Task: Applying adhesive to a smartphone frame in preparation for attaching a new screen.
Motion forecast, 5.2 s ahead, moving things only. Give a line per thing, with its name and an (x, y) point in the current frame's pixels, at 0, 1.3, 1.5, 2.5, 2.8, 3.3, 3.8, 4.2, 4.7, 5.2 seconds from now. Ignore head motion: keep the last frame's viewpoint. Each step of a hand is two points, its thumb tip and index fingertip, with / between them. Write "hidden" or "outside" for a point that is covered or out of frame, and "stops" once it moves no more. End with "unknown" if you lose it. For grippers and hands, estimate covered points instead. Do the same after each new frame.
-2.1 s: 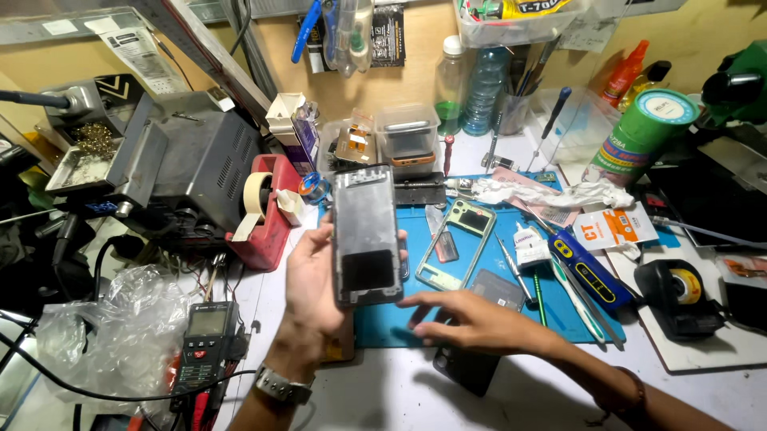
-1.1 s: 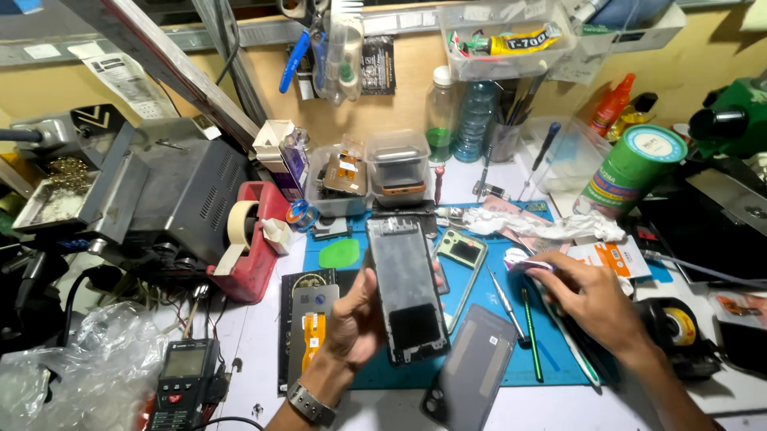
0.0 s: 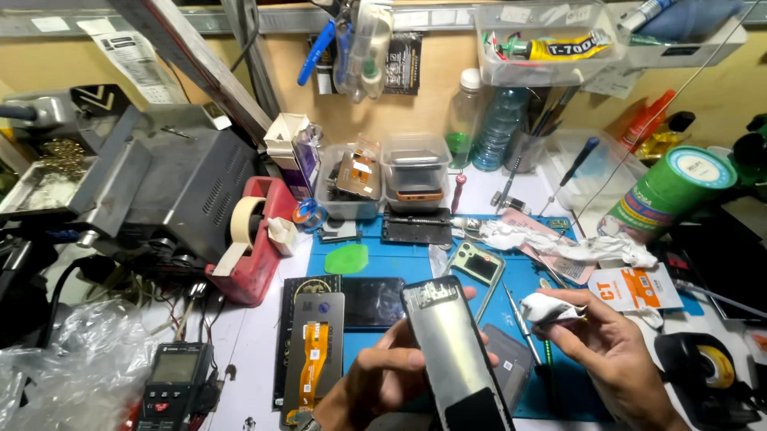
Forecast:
black smartphone frame: (455, 357) (500, 412) (496, 410) (511, 421) (513, 424) (497, 416) (497, 406) (465, 353) (454, 347) (520, 412)
white adhesive tube: (548, 310) (560, 295) (549, 286) (545, 293) (545, 293) (545, 293) (540, 292) (567, 270) (551, 288) (559, 334)
left hand: (423, 361)/(469, 292) (463, 427)/(516, 359) (462, 418)/(519, 366) (504, 430)/(530, 371) outside/(532, 369) (468, 413)/(525, 374) (463, 394)/(506, 334) (426, 343)/(453, 275) (410, 330)/(449, 276) outside/(510, 350)
right hand: (550, 330)/(541, 293) (541, 304)/(570, 303) (543, 302)/(548, 286) (512, 355)/(517, 354) (518, 354)/(525, 356) (570, 308)/(573, 336) (545, 320)/(539, 291) (581, 281)/(579, 274) (558, 301)/(566, 304) (557, 349)/(550, 330)

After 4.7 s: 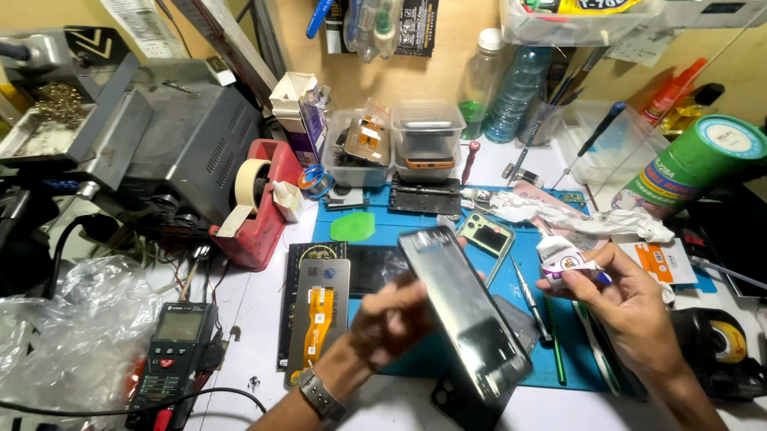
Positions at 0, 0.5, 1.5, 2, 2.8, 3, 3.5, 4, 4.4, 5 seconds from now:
black smartphone frame: (465, 315) (531, 380) (448, 280) (465, 314) (523, 386) (524, 388) (506, 403) (517, 395) (525, 395) (264, 194)
white adhesive tube: (566, 262) (573, 306) (581, 304) (577, 302) (543, 337) (539, 341) (589, 318) (547, 329) (533, 336) (635, 287)
left hand: (422, 295)/(462, 245) (489, 403)/(521, 321) (425, 300)/(375, 196) (433, 329)/(449, 230) (494, 408)/(520, 345) (494, 409)/(520, 351) (456, 411)/(544, 369) (478, 392)/(520, 348) (491, 400)/(518, 356) (254, 223)/(145, 220)
right hand: (571, 276)/(580, 279) (569, 322)/(563, 303) (569, 320)/(582, 302) (566, 318)/(576, 299) (538, 350)/(540, 327) (537, 355)/(537, 334) (578, 333)/(587, 321) (539, 349)/(541, 323) (527, 350)/(529, 326) (617, 288)/(617, 278)

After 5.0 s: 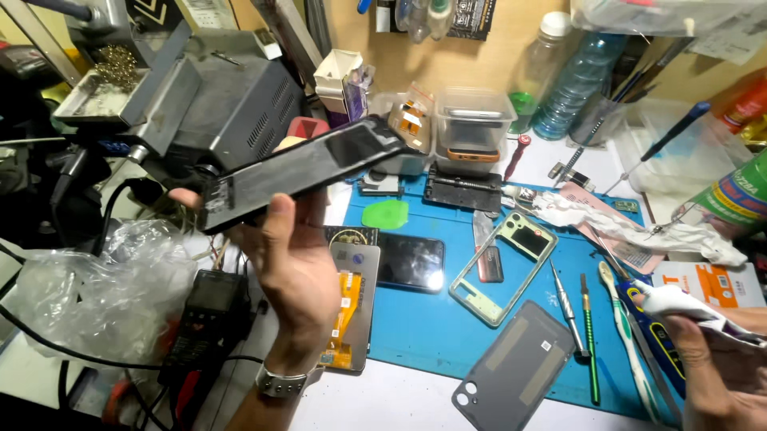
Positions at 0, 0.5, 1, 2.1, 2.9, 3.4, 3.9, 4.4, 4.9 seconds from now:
black smartphone frame: (302, 172) (553, 391) (547, 407) stops
white adhesive tube: (695, 311) (607, 331) (575, 361) (585, 369) stops
left hand: (291, 201)/(185, 188) (517, 402)/(564, 334) (522, 419)/(554, 370) (527, 429)/(559, 371) (530, 426)/(564, 364) (527, 424)/(558, 359) (529, 422)/(549, 357) (528, 420)/(552, 358) (533, 427)/(560, 358)
right hand: (671, 310)/(672, 299) (606, 343)/(611, 337) (567, 370)/(572, 353) (578, 378)/(586, 365) (571, 381)/(580, 367) (571, 381)/(583, 370) (574, 383)/(583, 373) (577, 384)/(586, 375) (572, 378)/(586, 376)

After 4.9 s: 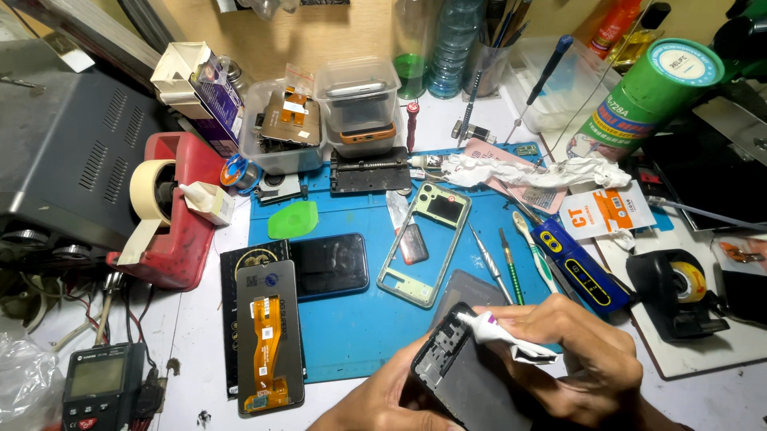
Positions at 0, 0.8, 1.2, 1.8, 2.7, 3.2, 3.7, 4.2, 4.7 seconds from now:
left hand: (460, 415)/(484, 322) (461, 414)/(480, 320) (462, 414)/(483, 322) (466, 417)/(489, 322) (462, 417)/(479, 313) (466, 415)/(478, 308) (466, 414)/(470, 308) (469, 416)/(475, 304) (471, 416)/(484, 305)

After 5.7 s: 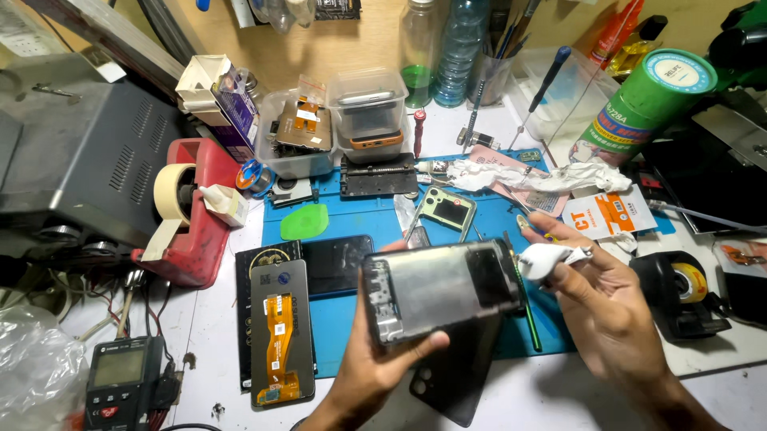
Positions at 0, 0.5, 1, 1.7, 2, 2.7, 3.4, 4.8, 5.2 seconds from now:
black smartphone frame: (442, 291) (486, 348) (436, 338) (446, 333) (445, 334) (444, 339) (445, 339) (453, 410) (460, 382)
white adhesive tube: (551, 259) (507, 286) (492, 330) (432, 396) (426, 399) (419, 397) (440, 392) (442, 363) (504, 274)
left hand: (446, 340)/(403, 247) (421, 298)/(455, 274) (408, 286)/(450, 308) (424, 305)/(459, 335) (423, 304)/(454, 340) (423, 307)/(449, 342) (422, 305)/(457, 343) (454, 364)/(471, 343) (447, 319)/(488, 342)
right hand: (553, 273)/(539, 249) (517, 288)/(493, 283) (484, 349)/(482, 322) (443, 400)/(427, 386) (433, 411)/(425, 386) (430, 416)/(418, 382) (451, 407)/(441, 379) (449, 393)/(446, 348) (484, 315)/(484, 304)

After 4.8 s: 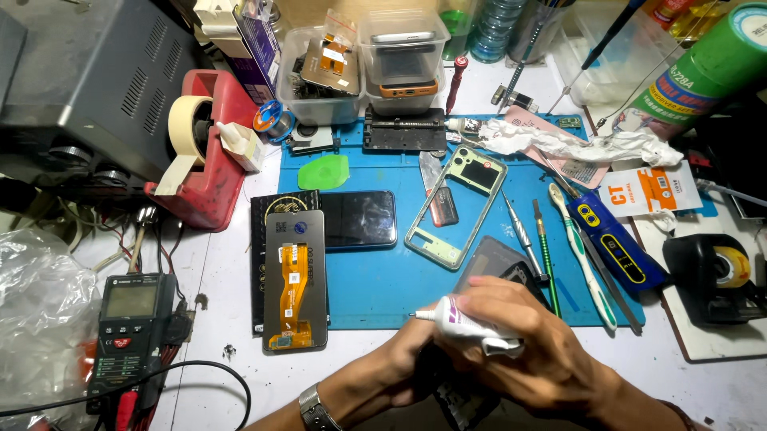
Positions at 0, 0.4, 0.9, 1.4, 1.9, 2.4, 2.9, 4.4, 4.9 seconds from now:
black smartphone frame: (467, 374) (481, 347) (472, 320) (468, 306) stops
white adhesive tube: (467, 326) (543, 240) (543, 227) (463, 337) (457, 347) (456, 349) (457, 347) (459, 342) (463, 340)
left hand: (473, 329)/(490, 311) (471, 283)/(512, 311) (455, 261)/(519, 291) (445, 261)/(484, 295) (449, 264)/(483, 300) stops
right hand: (471, 356)/(475, 311) (516, 281)/(517, 270) (535, 256)/(557, 187) (466, 349)/(458, 318) (470, 356)/(455, 328) (473, 360)/(455, 334) (470, 362)/(456, 334) (468, 362)/(459, 332) (468, 356)/(463, 332)

